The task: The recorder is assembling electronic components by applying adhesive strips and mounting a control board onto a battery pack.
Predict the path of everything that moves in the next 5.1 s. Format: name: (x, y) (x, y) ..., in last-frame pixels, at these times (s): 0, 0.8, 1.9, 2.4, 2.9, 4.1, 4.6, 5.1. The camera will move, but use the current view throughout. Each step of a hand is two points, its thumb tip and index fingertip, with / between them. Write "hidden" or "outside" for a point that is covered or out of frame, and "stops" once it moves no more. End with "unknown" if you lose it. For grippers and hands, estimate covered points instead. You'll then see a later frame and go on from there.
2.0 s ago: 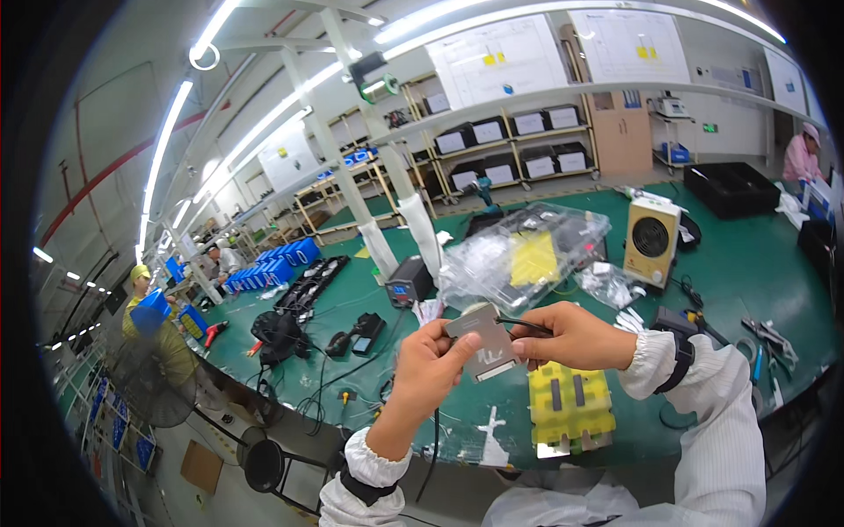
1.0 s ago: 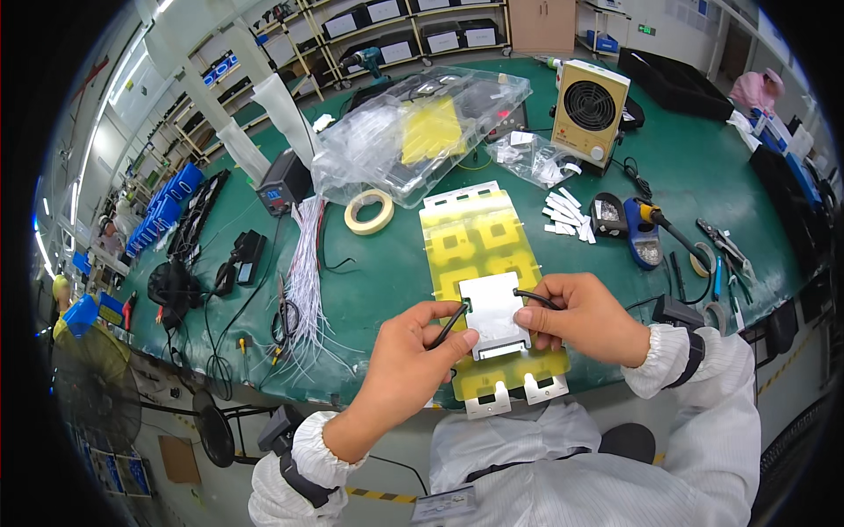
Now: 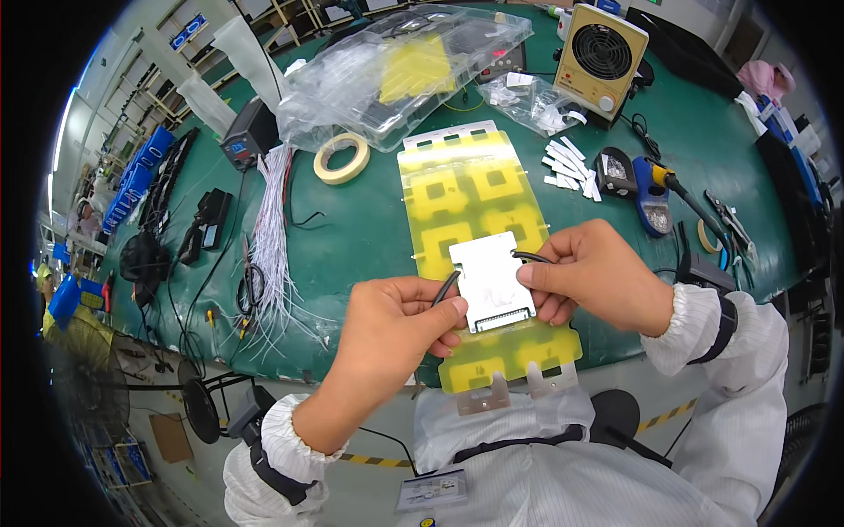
left hand: (465, 302)/(459, 300) (461, 296)/(456, 295) (461, 297)/(454, 296) (462, 298)/(456, 299) (463, 298)/(456, 298) (445, 304)/(440, 305) (451, 303)/(445, 306) (457, 304)/(448, 305)

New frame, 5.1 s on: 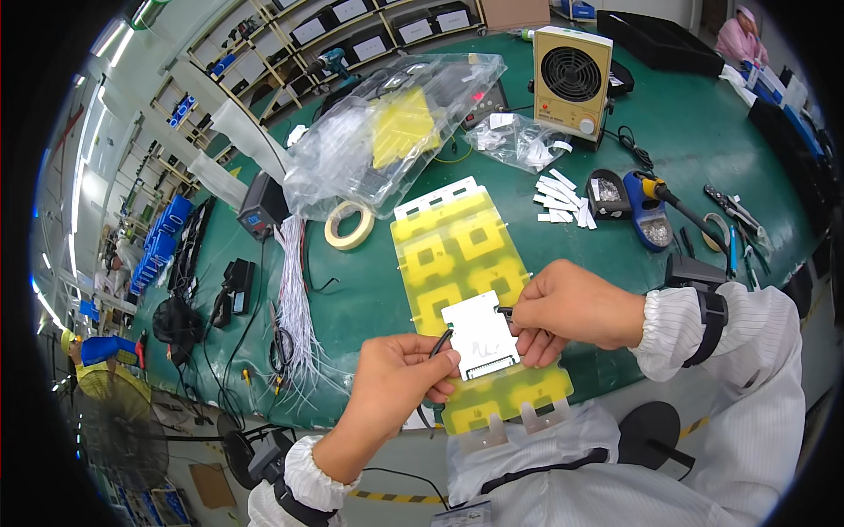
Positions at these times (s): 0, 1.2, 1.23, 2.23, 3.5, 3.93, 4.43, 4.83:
silver control board with two black wires: (480, 335) (503, 325) (502, 325) (493, 331) (489, 335) (487, 334) stops
left hand: (457, 355)/(453, 355) (461, 323)/(473, 339) (461, 321)/(474, 335) (458, 395)/(486, 356) (451, 394)/(483, 361) (452, 392)/(482, 361) (452, 368)/(474, 340) (439, 370)/(445, 335)
right hand: (513, 319)/(520, 338) (541, 302)/(545, 320) (543, 302)/(547, 320) (510, 325)/(537, 333) (501, 340)/(538, 346) (503, 343)/(540, 352) (560, 281)/(556, 292) (577, 364)/(554, 354)

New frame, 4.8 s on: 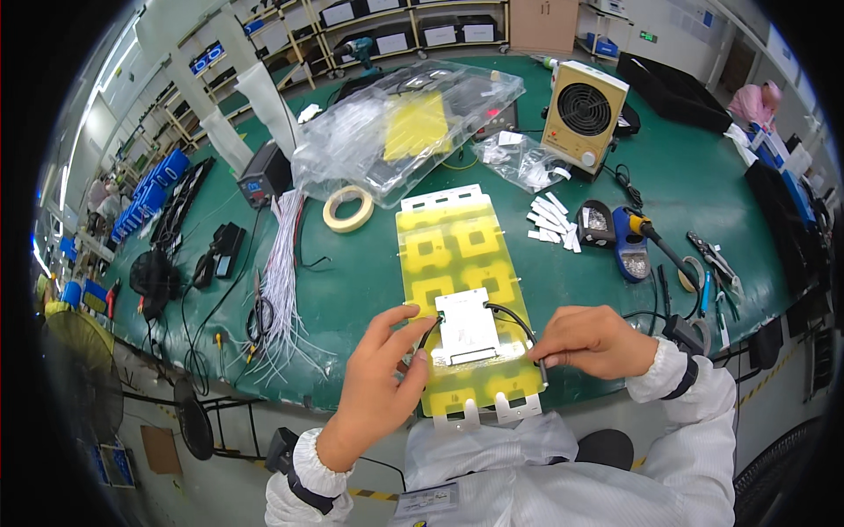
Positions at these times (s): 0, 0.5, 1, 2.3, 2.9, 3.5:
left hand: (421, 357)/(432, 324) (336, 375)/(331, 354) (338, 373)/(341, 365) (340, 381)/(344, 376) stops
right hand: (549, 367)/(530, 355) (523, 383)/(519, 373) (523, 382)/(517, 375) (517, 330)/(507, 317) (524, 325)/(506, 310) (533, 333)/(514, 318)

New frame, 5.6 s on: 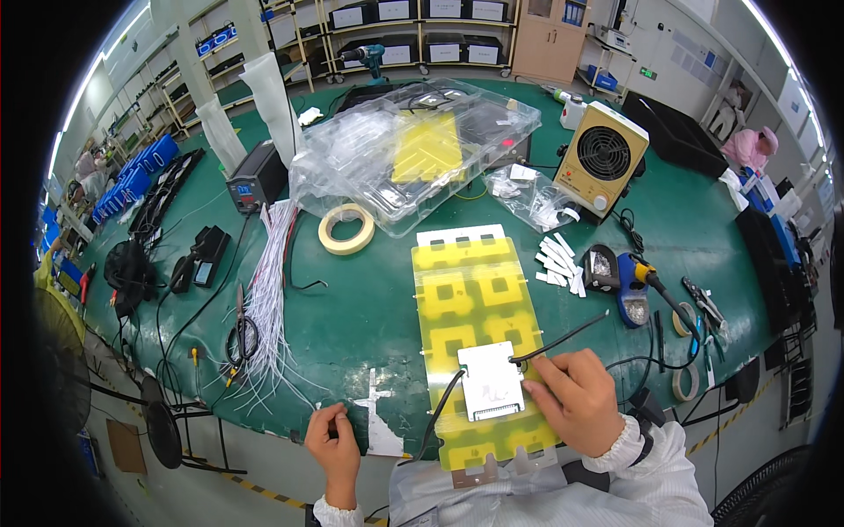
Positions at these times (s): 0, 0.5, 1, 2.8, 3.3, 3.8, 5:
left hand: (339, 415)/(341, 408) (339, 415)/(342, 409) (353, 409)/(353, 402) (356, 398)/(354, 388) (367, 397)/(363, 387) (334, 398)/(335, 390) (310, 405)/(308, 395)
right hand: (534, 385)/(538, 366) (530, 382)/(529, 369) (548, 368)/(545, 363) unknown

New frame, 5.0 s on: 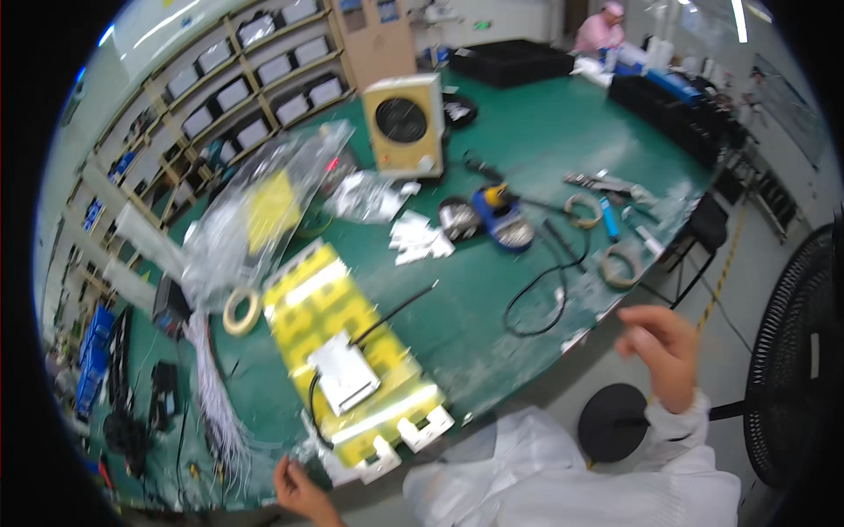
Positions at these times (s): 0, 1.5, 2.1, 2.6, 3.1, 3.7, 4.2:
left hand: (289, 465)/(285, 457) (304, 435)/(303, 431) (286, 435)/(288, 440) (308, 421)/(310, 424) (302, 411)/(310, 417) stops
right hand: (638, 341)/(624, 336) (480, 368)/(475, 360) (467, 374)/(464, 360) (495, 366)/(490, 357) (488, 346)/(487, 332) (489, 348)/(491, 332) (492, 348)/(491, 337)

